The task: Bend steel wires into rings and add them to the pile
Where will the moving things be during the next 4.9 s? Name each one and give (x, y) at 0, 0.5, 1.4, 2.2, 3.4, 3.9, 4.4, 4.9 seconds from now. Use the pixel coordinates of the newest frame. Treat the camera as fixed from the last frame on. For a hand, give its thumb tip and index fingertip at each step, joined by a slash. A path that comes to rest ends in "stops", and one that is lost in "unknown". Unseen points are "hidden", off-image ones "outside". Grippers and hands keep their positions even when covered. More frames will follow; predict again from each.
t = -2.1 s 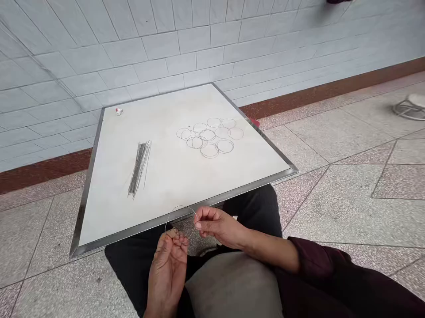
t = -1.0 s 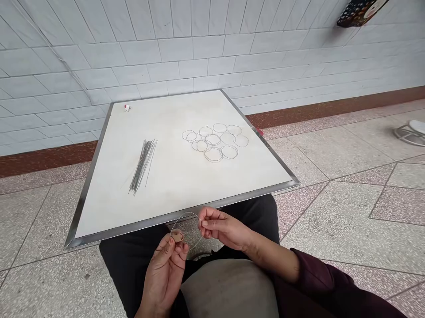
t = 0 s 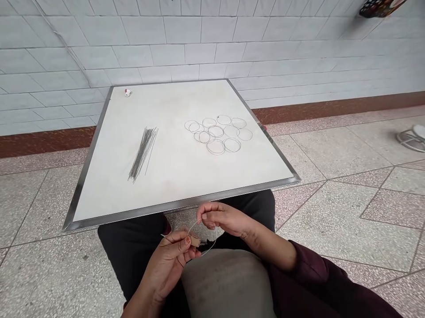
thin steel wire ring: (202, 236) (203, 238) (203, 236) (202, 234) (181, 229) (173, 225) (173, 221) (174, 221)
left hand: (193, 239)/(192, 239) (194, 241)/(194, 241) (191, 234)/(191, 239) (187, 230)/(192, 231) (150, 218)/(175, 200) (142, 219)/(163, 199) (151, 214)/(172, 196) (155, 214)/(170, 194)
right hand: (201, 217)/(199, 224) (198, 220)/(195, 227) (194, 221)/(191, 225) (196, 219)/(192, 222) (204, 204)/(201, 196) (184, 232)/(187, 222) (187, 219)/(183, 211) (178, 241)/(175, 236)

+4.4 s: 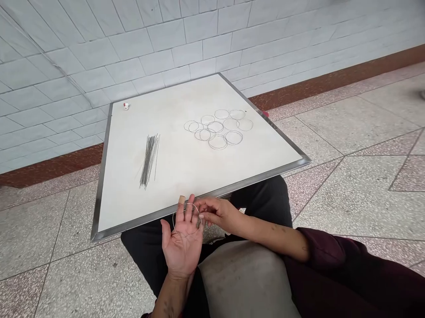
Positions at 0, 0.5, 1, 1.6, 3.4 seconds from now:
thin steel wire ring: (187, 219) (187, 219) (187, 219) (192, 209) (214, 125)
left hand: (165, 215)/(182, 196) (169, 215)/(180, 195) (170, 216)/(180, 197) (179, 214)/(178, 202) unknown
right hand: (199, 216)/(194, 209) (193, 237)/(191, 233) (191, 242)/(183, 236) (200, 229)/(198, 227) (223, 123)/(223, 127)

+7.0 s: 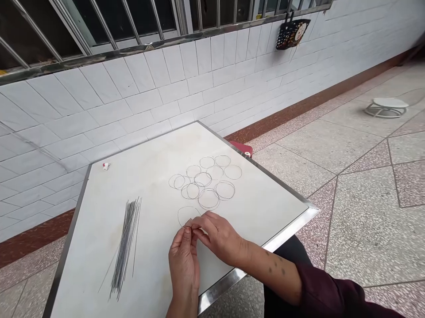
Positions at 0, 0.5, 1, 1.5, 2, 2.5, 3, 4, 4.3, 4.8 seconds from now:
thin steel wire ring: (189, 217) (190, 219) (190, 225) (191, 224) (190, 226) (190, 228) (191, 232) (197, 236) (199, 240) (197, 246)
left hand: (188, 227)/(190, 224) (185, 230)/(185, 227) (187, 235)/(186, 231) (188, 239)/(184, 237) (183, 245)/(181, 245) (183, 247)/(181, 247) (184, 249)/(182, 251) (187, 251)/(184, 256) (189, 255)/(186, 258) (186, 262)/(184, 268)
right hand: (198, 230)/(191, 228) (200, 233)/(194, 235) (200, 238)/(196, 242) (201, 243)/(197, 247) (200, 247)/(194, 250) (199, 249)/(193, 250) (200, 253)/(191, 253) (205, 260)/(191, 261) (208, 263)/(194, 267) (213, 265)/(201, 271)

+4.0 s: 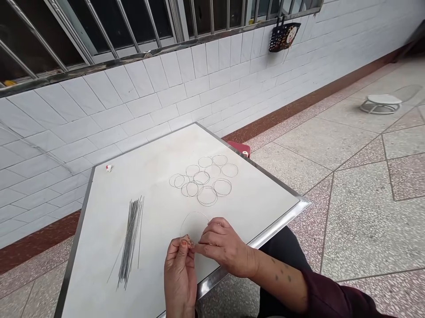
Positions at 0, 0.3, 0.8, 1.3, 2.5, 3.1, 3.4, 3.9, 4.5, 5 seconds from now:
thin steel wire ring: (195, 228) (197, 231) (195, 236) (190, 237) (206, 252) (208, 247) (207, 246) (210, 247) stops
left hand: (186, 241)/(184, 245) (188, 244)/(186, 248) (186, 250)/(184, 255) (180, 250)/(179, 255) (195, 261)/(195, 269) (193, 253)/(194, 260) (194, 254)/(193, 258) (195, 256)/(195, 261) (196, 261)/(197, 269) (201, 261)/(201, 270)
right hand: (203, 248)/(190, 249) (205, 250)/(192, 254) (210, 252)/(199, 257) (210, 250)/(205, 248) (209, 240)/(200, 240) (208, 290)/(204, 217) (208, 292)/(204, 215) (216, 297)/(199, 221) (215, 295)/(196, 228) (217, 290)/(197, 227)

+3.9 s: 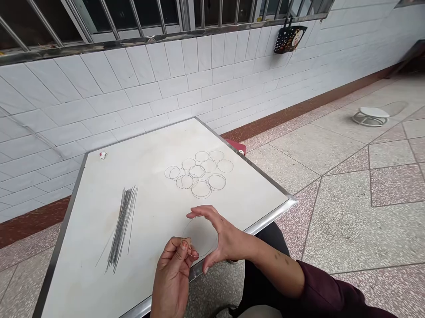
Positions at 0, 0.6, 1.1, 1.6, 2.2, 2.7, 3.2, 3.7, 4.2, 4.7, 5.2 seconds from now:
thin steel wire ring: (202, 235) (201, 239) (202, 237) (202, 237) (205, 239) (203, 236) (201, 232) (197, 233) (197, 231) (189, 229) (189, 227)
left hand: (187, 242)/(186, 248) (187, 247)/(188, 255) (192, 248)/(191, 255) (192, 248)/(191, 257) (195, 250)/(194, 254) (191, 245)/(192, 248) (189, 244)/(189, 249) (188, 247)/(187, 252) (190, 244)/(188, 248) (185, 246)/(184, 251) (188, 245)/(188, 251)
right hand: (204, 281)/(193, 210) (203, 279)/(189, 217) (206, 275)/(190, 216) (207, 269)/(188, 224) (208, 269)/(193, 221) (206, 264)/(190, 219) (203, 264)/(192, 205) (198, 264)/(191, 211) (199, 265)/(197, 200) (191, 257)/(191, 251) (193, 248)/(193, 249)

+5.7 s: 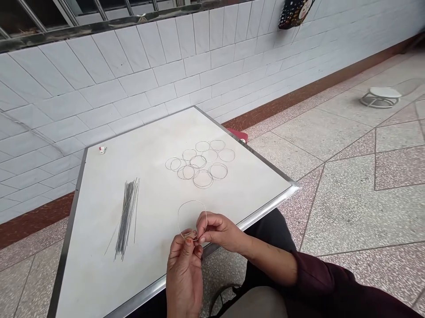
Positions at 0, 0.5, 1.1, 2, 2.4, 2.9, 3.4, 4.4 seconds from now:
thin steel wire ring: (192, 218) (192, 218) (187, 219) (188, 221) (185, 243) (190, 243) (191, 242) (194, 240)
left hand: (189, 236)/(187, 240) (189, 237)/(189, 239) (183, 238)/(182, 237) (185, 239)/(184, 236) (185, 250)/(187, 248) (188, 253)/(188, 240) (184, 250)/(182, 233) (188, 245)/(186, 231)
right hand: (200, 244)/(200, 239) (203, 236)/(203, 230) (204, 221)/(203, 223) (202, 227)/(200, 228) (210, 274)/(199, 218) (190, 247)/(180, 247) (192, 245)/(185, 246) (196, 246)/(191, 250)

